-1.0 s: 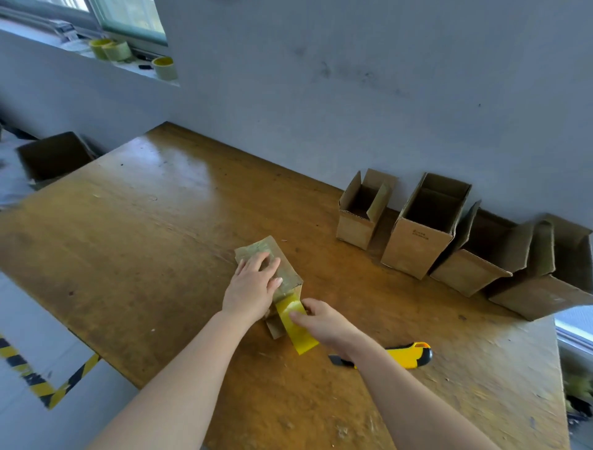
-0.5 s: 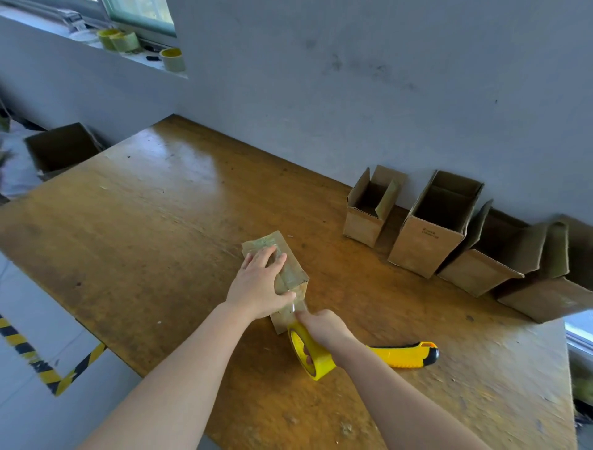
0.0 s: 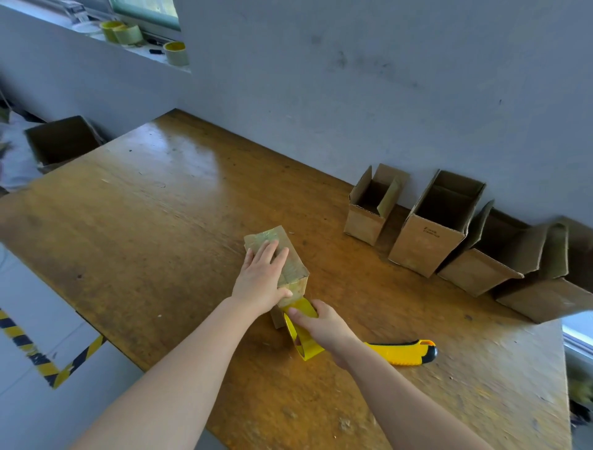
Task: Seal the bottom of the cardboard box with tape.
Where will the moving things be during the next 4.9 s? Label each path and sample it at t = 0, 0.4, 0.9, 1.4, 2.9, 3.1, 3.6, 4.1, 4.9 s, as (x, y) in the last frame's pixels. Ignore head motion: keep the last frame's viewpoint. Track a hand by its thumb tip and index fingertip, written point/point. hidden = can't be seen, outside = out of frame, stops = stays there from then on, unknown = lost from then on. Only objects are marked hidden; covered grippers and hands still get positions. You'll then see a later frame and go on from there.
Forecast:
yellow tape roll: (304, 329) (304, 330) (306, 330) (307, 330) (292, 341) (291, 342) (292, 341) (268, 352) (264, 348)
yellow and black utility knife: (396, 353) (396, 353) (396, 353) (370, 308) (366, 334) (362, 328) stops
left hand: (293, 286)/(287, 240) (259, 285)/(261, 301) (291, 304)/(290, 300) (297, 305)/(293, 302) (292, 311)/(286, 308) (291, 311)/(287, 308) (290, 308)/(282, 307) (286, 315)/(282, 319) (306, 368)/(298, 320)
right hand: (287, 304)/(300, 303) (288, 307)/(302, 302) (350, 319)/(351, 306) (361, 309)/(363, 295) (330, 327)/(340, 319) (316, 309)/(330, 282) (284, 302)/(283, 267) (286, 300)/(282, 269) (283, 299)/(279, 262)

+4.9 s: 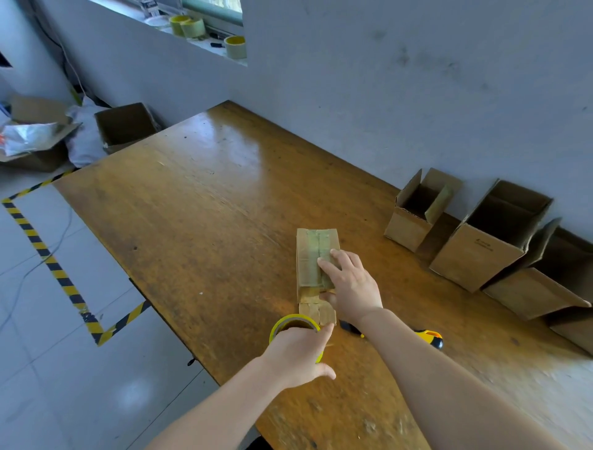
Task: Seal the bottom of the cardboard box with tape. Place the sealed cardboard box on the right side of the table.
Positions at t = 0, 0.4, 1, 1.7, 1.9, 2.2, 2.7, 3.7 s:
small cardboard box: (317, 267) (318, 265) (318, 265) (337, 248) (340, 243) (326, 245) (333, 239) (372, 171)
left hand: (336, 365)/(331, 316) (318, 290)/(300, 245) (313, 291)/(299, 245) (326, 255)/(316, 254) (323, 259)/(310, 245) (330, 255)/(322, 250) (313, 239)/(313, 231) (363, 180)/(366, 182)
right hand: (319, 294)/(318, 257) (323, 292)/(320, 256) (334, 295)/(330, 248) (352, 254)/(367, 246) (345, 253)/(358, 236) (345, 248)/(343, 238) (351, 246)/(356, 241) (388, 191)/(393, 190)

